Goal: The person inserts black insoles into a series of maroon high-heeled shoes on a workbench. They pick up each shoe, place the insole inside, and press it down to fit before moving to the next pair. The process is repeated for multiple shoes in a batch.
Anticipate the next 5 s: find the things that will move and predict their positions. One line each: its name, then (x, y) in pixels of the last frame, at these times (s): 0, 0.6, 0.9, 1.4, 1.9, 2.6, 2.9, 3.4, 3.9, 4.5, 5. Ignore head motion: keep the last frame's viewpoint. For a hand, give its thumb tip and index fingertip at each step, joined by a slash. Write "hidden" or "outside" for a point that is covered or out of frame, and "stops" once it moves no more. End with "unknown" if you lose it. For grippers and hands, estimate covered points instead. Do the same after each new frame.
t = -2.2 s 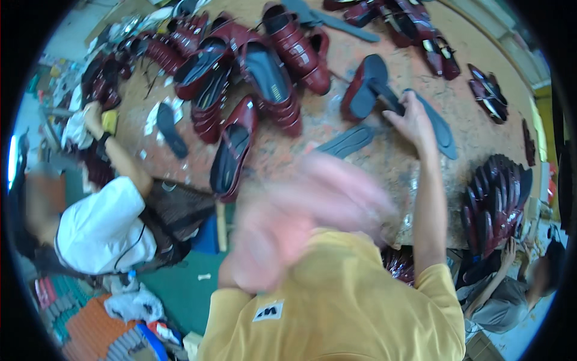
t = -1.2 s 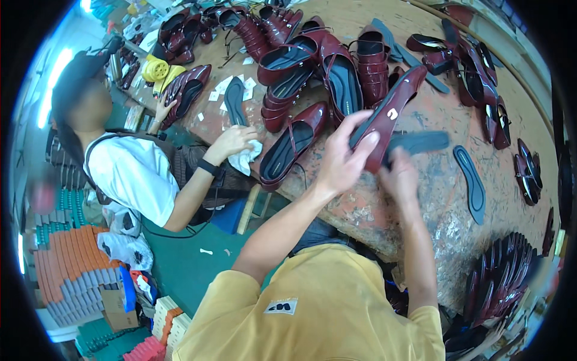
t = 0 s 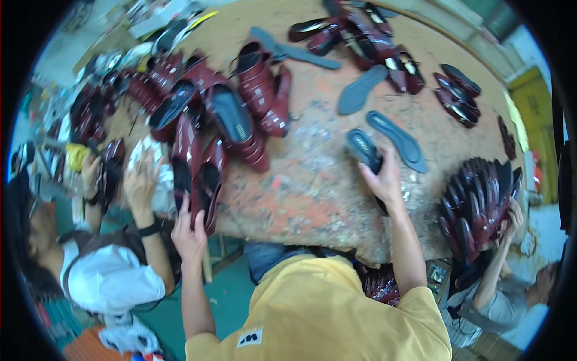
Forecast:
maroon patent shoe: hidden (361, 44) (303, 154) (294, 185) (293, 162) (298, 160) (298, 161) (299, 159) (305, 167) stops
maroon patent shoe: hidden (379, 9) (379, 9) (376, 13) (327, 8) (327, 8) (327, 8) (327, 8) (327, 8) (335, 37) (318, 78)
maroon patent shoe: hidden hidden hidden hidden (373, 98) (353, 158) stops
maroon patent shoe: (311, 29) (311, 29) (311, 29) (311, 29) (295, 27) (306, 30) (306, 30) (306, 30) (316, 30) (301, 38) (301, 38)
maroon patent shoe: (326, 40) (326, 40) (326, 40) (326, 40) (318, 22) (330, 46) stops
black insole: (368, 161) (373, 83) (376, 109) (380, 30) (330, 72) (383, 100) (380, 103) (404, 118) (375, 28) (370, 55) (371, 104)
black insole: (361, 89) (361, 89) (361, 89) (361, 89) (361, 89) (361, 89) (361, 89) (361, 89) (361, 89) (361, 89) (386, 116)
black insole: hidden (373, 7) (373, 7) (373, 7) (373, 7) (373, 7) (373, 7) (373, 7) (373, 7) (379, 39) (384, 96)
left hand: (201, 213)/(192, 200) (226, 223)/(205, 207) (319, 198)/(309, 159) (312, 232)/(300, 202) (313, 204)/(301, 182) (318, 199)/(308, 179) (320, 201)/(308, 180) (308, 187)/(304, 169) (315, 31)/(315, 13) (331, 74)/(342, 65) (300, 148)/(327, 123)
right hand: (363, 165)/(379, 146) (371, 54)/(382, 48) (361, 104)/(364, 87) (376, 38)/(382, 26) (341, 84)/(333, 70) (384, 106)/(384, 96) (391, 109)/(383, 91) (398, 120)/(391, 101) (381, 31)/(382, 23) (378, 59)/(376, 55) (377, 103)/(380, 105)

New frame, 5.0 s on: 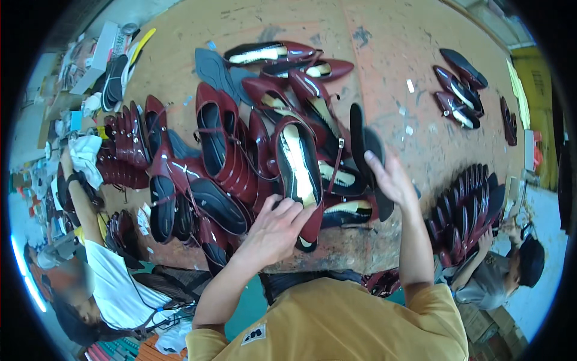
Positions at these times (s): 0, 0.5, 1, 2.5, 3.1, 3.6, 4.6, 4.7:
maroon patent shoe: (298, 169) (294, 285) (305, 261) (317, 262) (329, 265) (330, 261) (344, 251) (343, 248)
black insole: (361, 149) (354, 234) (376, 242) (321, 259) (326, 263) (332, 260) (344, 251) (343, 247)
black insole: (376, 167) (345, 161) (345, 161) hidden hidden hidden hidden hidden
black insole: (375, 155) (346, 223) stops
left hand: (293, 231)/(314, 205) (324, 288)/(315, 278) (278, 267)/(277, 263) (309, 269)/(314, 254) (307, 268)/(321, 260) (306, 267)/(330, 255) (325, 263)/(348, 246) (331, 258)/(349, 241)
right hand: (367, 154)/(370, 144) (350, 238)/(357, 208) (371, 236)/(384, 230) (330, 256)/(327, 241) (332, 255)/(336, 252) (341, 264)/(343, 248) (351, 248)/(355, 226) (351, 247)/(354, 225)

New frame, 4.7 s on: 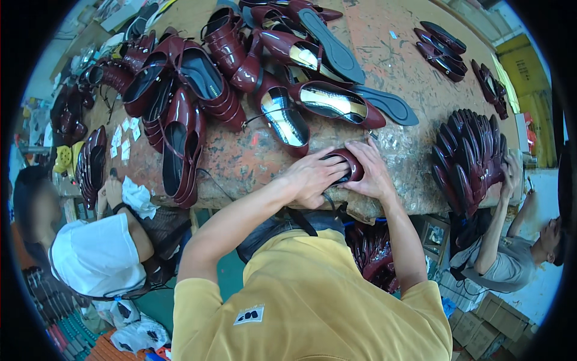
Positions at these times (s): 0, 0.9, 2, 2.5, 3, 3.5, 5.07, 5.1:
maroon patent shoe: (335, 169) (381, 178) (279, 186) (166, 126) (168, 138) stops
maroon patent shoe: (337, 105) (337, 105) (337, 105) (337, 105) (328, 151) (305, 179) (312, 177) (311, 176)
black insole: (335, 169) hidden (262, 184) (163, 141) (165, 151) stops
black insole: (386, 105) (386, 105) (386, 105) (384, 112) (409, 164) (349, 157) (304, 176) (308, 174)
left hand: (319, 197)/(342, 172) (366, 194)/(402, 173) (250, 198)/(241, 188) (182, 169)/(168, 162) (289, 172)/(286, 163) (284, 216)/(301, 206) (280, 204)/(296, 187) (281, 203)/(296, 187)
right hand: (345, 185)/(348, 144) (359, 196)/(339, 172) (280, 205)/(264, 177) (389, 111)/(393, 99) (407, 153)/(417, 152) (348, 172)/(350, 154) (314, 190)/(313, 179) (319, 187)/(320, 177)

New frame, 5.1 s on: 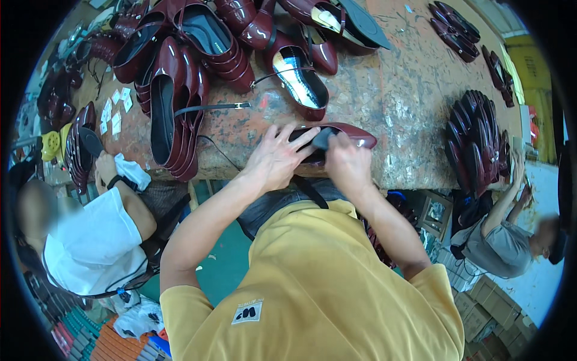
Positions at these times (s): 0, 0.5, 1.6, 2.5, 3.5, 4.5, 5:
maroon patent shoe: (298, 78) (298, 78) (298, 78) (298, 78) (298, 78) (323, 140) (309, 144)
maroon patent shoe: (325, 143) (327, 143) (335, 141) (235, 116) (151, 101) stops
black insole: (320, 140) (335, 138) (352, 144) (217, 126) (148, 113) stops
black insole: (364, 23) (364, 23) (364, 23) (364, 23) (356, 44) (393, 116) (301, 144)
left hand: (291, 172)/(308, 154) (318, 169)/(349, 145) (316, 160)/(336, 119) (206, 155)/(183, 166) (286, 142)/(276, 117) (280, 163)/(289, 146) (273, 170)/(269, 153)
right hand: (332, 155)/(333, 144) (347, 161)/(357, 114) (371, 173)/(361, 151) (322, 51)/(317, 42) (425, 63)/(415, 54) (385, 117)/(396, 109) (315, 150)/(304, 140)

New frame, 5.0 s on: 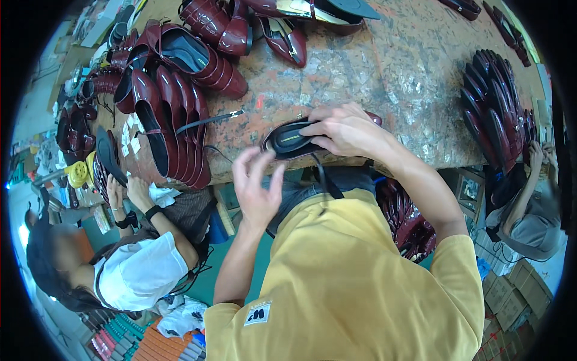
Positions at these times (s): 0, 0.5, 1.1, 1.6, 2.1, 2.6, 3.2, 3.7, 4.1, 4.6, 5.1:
maroon patent shoe: (311, 137) (320, 134) (326, 134) (328, 128) (338, 128) (346, 103) (305, 124) (323, 136) (146, 89) (147, 112) (141, 121)
black insole: (353, 8) (353, 8) (353, 8) (353, 8) (353, 8) (353, 8) (353, 8) (353, 8) outside (404, 85) (403, 88)
black insole: (307, 137) (325, 134) (335, 128) (323, 130) (338, 126) (324, 125) (305, 125) (283, 136) (146, 110) (147, 127) (140, 133)
left hand: (279, 168)/(270, 152) (287, 166)/(280, 142) (301, 158)/(320, 129) (288, 164)/(316, 137) (318, 159)/(347, 135) (337, 130)/(331, 80) (277, 140)/(268, 107) (283, 151)/(275, 132) (180, 150)/(172, 153) (171, 161)/(163, 153) (382, 55)/(358, 35)
right hand: (319, 142)/(307, 133) (309, 148)/(293, 138) (359, 127)/(359, 112) (342, 148)/(338, 119) (353, 146)/(353, 95) (374, 137)/(368, 114) (369, 150)/(353, 131) (289, 162)/(275, 139) outside (398, 68)/(407, 52) (394, 101)/(414, 94)

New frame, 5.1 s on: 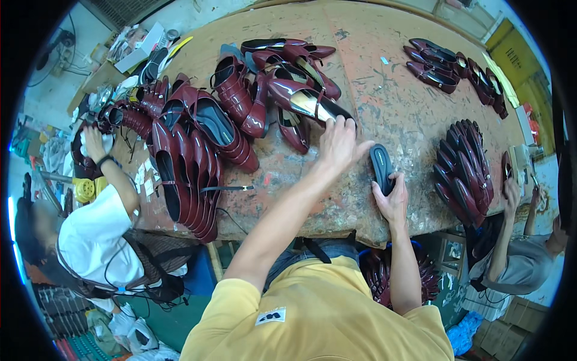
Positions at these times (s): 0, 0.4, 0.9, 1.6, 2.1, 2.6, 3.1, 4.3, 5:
maroon patent shoe: (308, 102) (313, 210) (302, 215) (309, 215) (318, 205) (329, 207) (324, 207) (311, 209) (231, 116)
black insole: (383, 171) (383, 175) (319, 210) (300, 215) (300, 210) (316, 206) (302, 216) (276, 205) (187, 143)
left hand: (367, 145)/(349, 128) (279, 241)/(281, 229) (268, 206)/(272, 192) (278, 239)/(281, 224) (299, 231)/(311, 212) (314, 233)/(336, 208) (300, 233)/(307, 203) (275, 221)/(269, 203) (231, 158)/(211, 163)
right hand: (375, 183)/(392, 175) (381, 184)/(395, 177) (320, 221)/(310, 213) (332, 200)/(332, 185) (328, 214)/(331, 210) (341, 222)/(336, 181) (340, 220)/(336, 180) (289, 240)/(277, 213) (354, 127)/(354, 115)

